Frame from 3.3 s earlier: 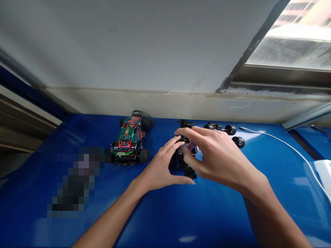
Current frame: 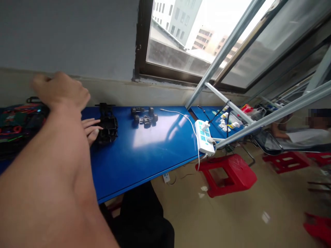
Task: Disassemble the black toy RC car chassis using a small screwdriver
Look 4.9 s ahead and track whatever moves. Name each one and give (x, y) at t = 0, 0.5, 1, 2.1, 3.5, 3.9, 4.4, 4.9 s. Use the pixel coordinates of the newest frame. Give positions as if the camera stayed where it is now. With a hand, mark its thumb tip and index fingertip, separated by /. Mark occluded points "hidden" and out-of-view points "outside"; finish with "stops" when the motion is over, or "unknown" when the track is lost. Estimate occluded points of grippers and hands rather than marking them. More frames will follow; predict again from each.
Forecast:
small purple-handled screwdriver: hidden hidden (98, 71) (122, 99) (120, 92) (113, 96) (114, 104) (114, 112)

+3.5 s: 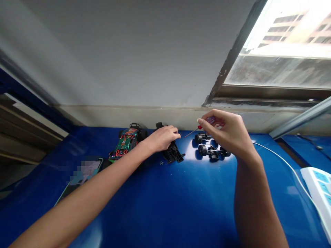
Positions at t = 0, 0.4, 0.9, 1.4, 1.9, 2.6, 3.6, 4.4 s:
small purple-handled screwdriver: (201, 127) (199, 136) (194, 142) (193, 151) (186, 151) (181, 149) (184, 147) (187, 147)
black RC car chassis: (170, 147) (176, 148) (176, 147) (178, 153) stops
left hand: (170, 138)/(179, 140) (175, 138)/(182, 141) (178, 171)/(180, 154) (187, 188)/(181, 159) (185, 184)/(181, 160) (185, 182)/(181, 158) stops
right hand: (198, 121)/(200, 125) (195, 134)/(198, 135) (190, 142)/(193, 142) (189, 152)/(190, 153) (184, 153)/(184, 154) (178, 151)/(179, 153) (182, 146)/(185, 150) (184, 147)/(185, 149)

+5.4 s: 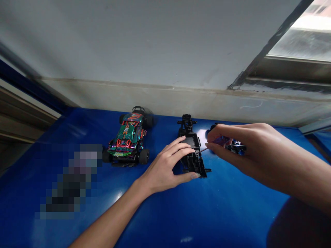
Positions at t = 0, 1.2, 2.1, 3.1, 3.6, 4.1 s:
right hand: (208, 144)/(206, 146) (212, 149)/(216, 159) (205, 147)/(199, 137) (205, 144)/(188, 127) stops

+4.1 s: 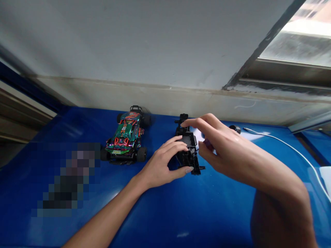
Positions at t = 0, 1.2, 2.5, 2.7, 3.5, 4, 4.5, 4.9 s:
right hand: (198, 142)/(184, 127) (198, 137)/(186, 130) (200, 141)/(184, 131) (197, 142)/(190, 139) (202, 143)/(184, 129) (202, 142)/(183, 127) (202, 141)/(184, 127) (203, 138)/(186, 128)

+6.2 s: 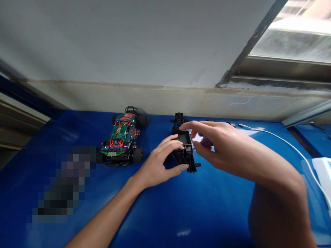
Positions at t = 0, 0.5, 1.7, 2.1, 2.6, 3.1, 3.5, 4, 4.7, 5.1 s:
right hand: (196, 140)/(181, 130) (194, 143)/(179, 132) (195, 137)/(178, 128) (193, 139)/(178, 130) (194, 135)/(179, 127) (196, 136)/(178, 123) (195, 139)/(177, 122) (196, 137)/(177, 126) (197, 142)/(176, 125) (198, 144)/(176, 130)

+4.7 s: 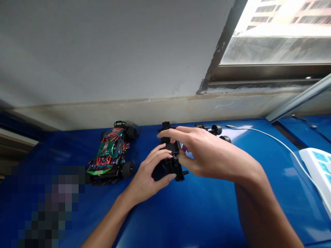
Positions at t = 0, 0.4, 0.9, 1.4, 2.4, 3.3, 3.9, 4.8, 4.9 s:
small purple-handled screwdriver: (184, 149) (183, 152) (183, 149) (190, 141) (182, 140) stops
left hand: (175, 174)/(173, 157) (176, 180)/(174, 160) (176, 177)/(174, 159) (176, 177)/(172, 154) (159, 161)/(162, 163) (159, 175)/(164, 166) (154, 177)/(162, 168) (152, 173)/(162, 166) (153, 177)/(163, 167)
right hand: (180, 150)/(158, 137) (181, 153)/(159, 142) (182, 152)/(160, 140) (189, 145)/(166, 131) (181, 141)/(157, 126) (182, 143)/(157, 129) stops

